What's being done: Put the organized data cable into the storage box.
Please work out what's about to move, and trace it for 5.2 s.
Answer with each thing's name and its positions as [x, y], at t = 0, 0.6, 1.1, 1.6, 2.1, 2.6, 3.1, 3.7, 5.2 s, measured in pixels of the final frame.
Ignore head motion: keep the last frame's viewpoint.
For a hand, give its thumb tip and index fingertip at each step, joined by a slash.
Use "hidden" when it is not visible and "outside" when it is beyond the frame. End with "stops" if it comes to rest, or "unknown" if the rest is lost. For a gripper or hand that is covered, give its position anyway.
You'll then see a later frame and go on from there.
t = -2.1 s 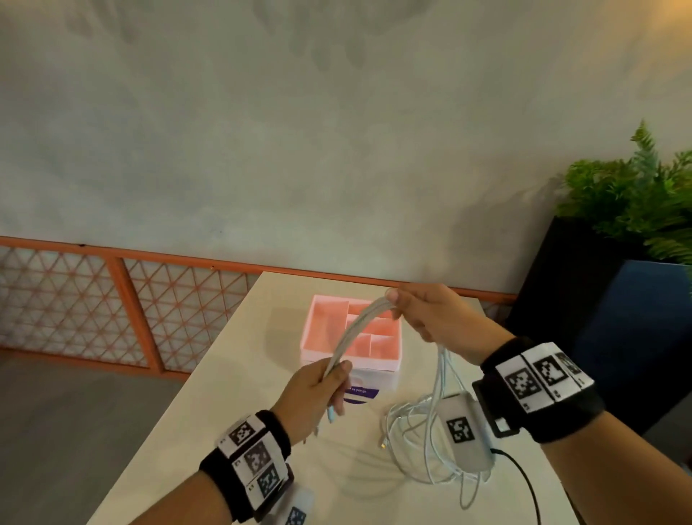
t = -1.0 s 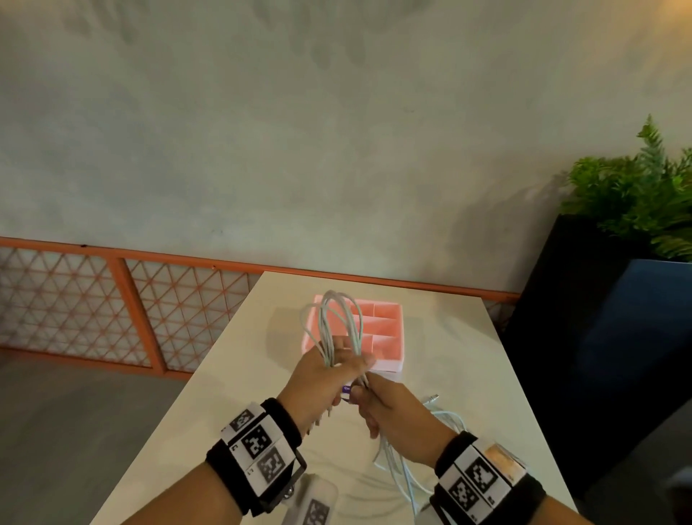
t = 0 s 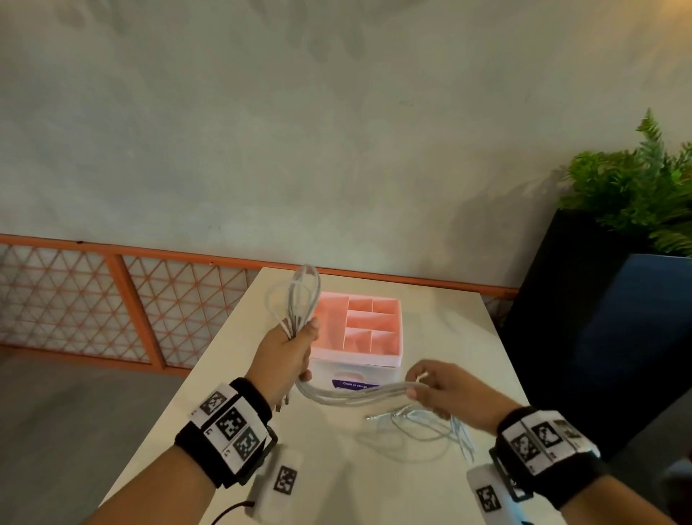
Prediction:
white data cable bundle: [303, 346] [354, 380] [354, 374] [365, 376] [356, 363] [321, 326] [305, 308] [306, 314] [316, 312]
left hand: [317, 318]/[312, 342] [378, 406]/[367, 403] [371, 397]/[367, 403] [377, 376]/[375, 387] [379, 379]/[381, 391] [344, 310]/[352, 327] [325, 286]/[330, 309] [326, 297]/[329, 326] [336, 301]/[346, 326]
right hand: [404, 390]/[409, 391] [365, 323]/[362, 322] [360, 332]/[363, 312] [390, 315]/[365, 320] [348, 334]/[354, 295] [347, 410]/[354, 421] [381, 438]/[375, 427] [406, 405]/[404, 417] [393, 460]/[395, 402]

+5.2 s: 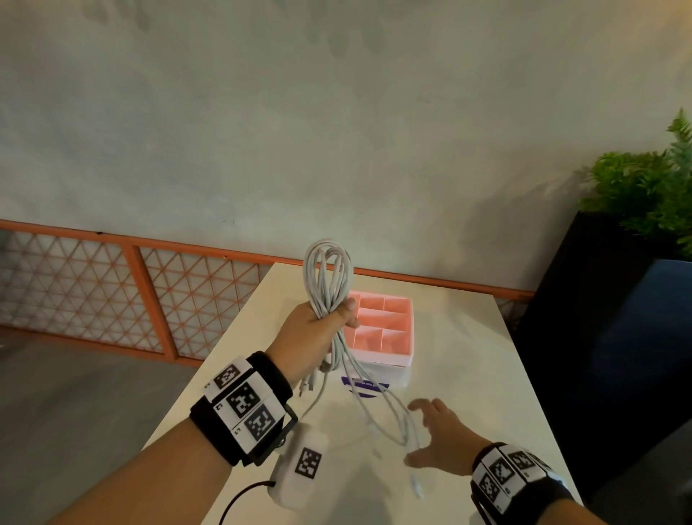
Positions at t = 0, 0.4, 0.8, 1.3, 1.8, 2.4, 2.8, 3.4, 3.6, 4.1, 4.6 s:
white data cable bundle: [330, 308] [335, 307] [316, 317] [309, 313] [319, 317] [344, 347] [352, 374] [372, 406] [372, 418] [353, 447] [351, 448]
left hand: [350, 298]/[359, 323] [355, 282]/[354, 309] [329, 303]/[336, 313] [320, 298]/[319, 307] [331, 301]/[337, 312] [365, 345]/[350, 345] [386, 408]/[376, 364] [364, 418]/[368, 404] [356, 431]/[352, 413] [331, 454]/[334, 434] [318, 441]/[329, 427]
right hand: [402, 459]/[405, 402] [344, 420]/[343, 425] [337, 478]/[352, 454] [343, 422]/[373, 334] [337, 417]/[342, 419] [351, 391]/[353, 381] [359, 368]/[368, 352] [397, 445]/[363, 389] [389, 439]/[367, 404] [354, 479]/[358, 426] [397, 453]/[365, 421]

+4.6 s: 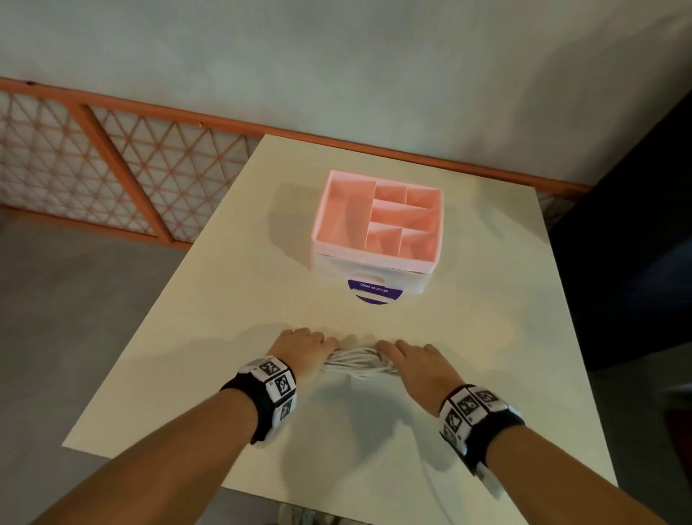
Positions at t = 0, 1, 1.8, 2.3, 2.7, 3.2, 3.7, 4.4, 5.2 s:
white data cable bundle: [357, 360] [302, 345] [295, 343] [304, 336] [360, 259] [372, 268] [379, 261] [388, 261] [384, 258]
translucent plastic drawer of the pink storage box: [371, 275] [371, 276] [368, 287] [372, 293] stops
left hand: [319, 353]/[332, 336] [281, 351]/[288, 332] [279, 351]/[285, 334] [297, 340]/[295, 325] [344, 277]/[334, 259] [342, 280]/[348, 263] [343, 274]/[347, 264] [363, 291]/[362, 269] [384, 291]/[364, 265]
right hand: [409, 368]/[375, 334] [377, 256]/[368, 274] [366, 283]/[359, 293] [320, 384]/[341, 310] [381, 285]/[384, 278] [395, 292]/[400, 287] [398, 303]/[400, 298] [396, 298]/[391, 275] [412, 311]/[405, 298]

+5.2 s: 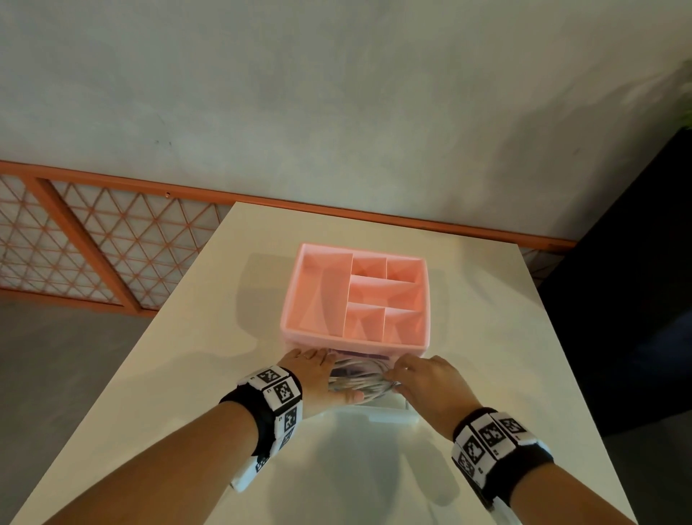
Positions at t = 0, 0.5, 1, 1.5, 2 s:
white data cable bundle: [359, 376] [356, 374] [357, 377] [343, 366] [343, 366]
translucent plastic drawer of the pink storage box: [357, 390] [357, 390] [357, 390] [348, 392] [351, 360]
left hand: [366, 394]/[342, 350] [360, 395]/[341, 349] [334, 378]/[339, 341] [304, 431]/[298, 394] [298, 369]/[316, 341]
right hand: [403, 410]/[392, 394] [408, 393]/[392, 381] [389, 391]/[388, 392] [375, 406]/[387, 373] [382, 384]/[388, 346]

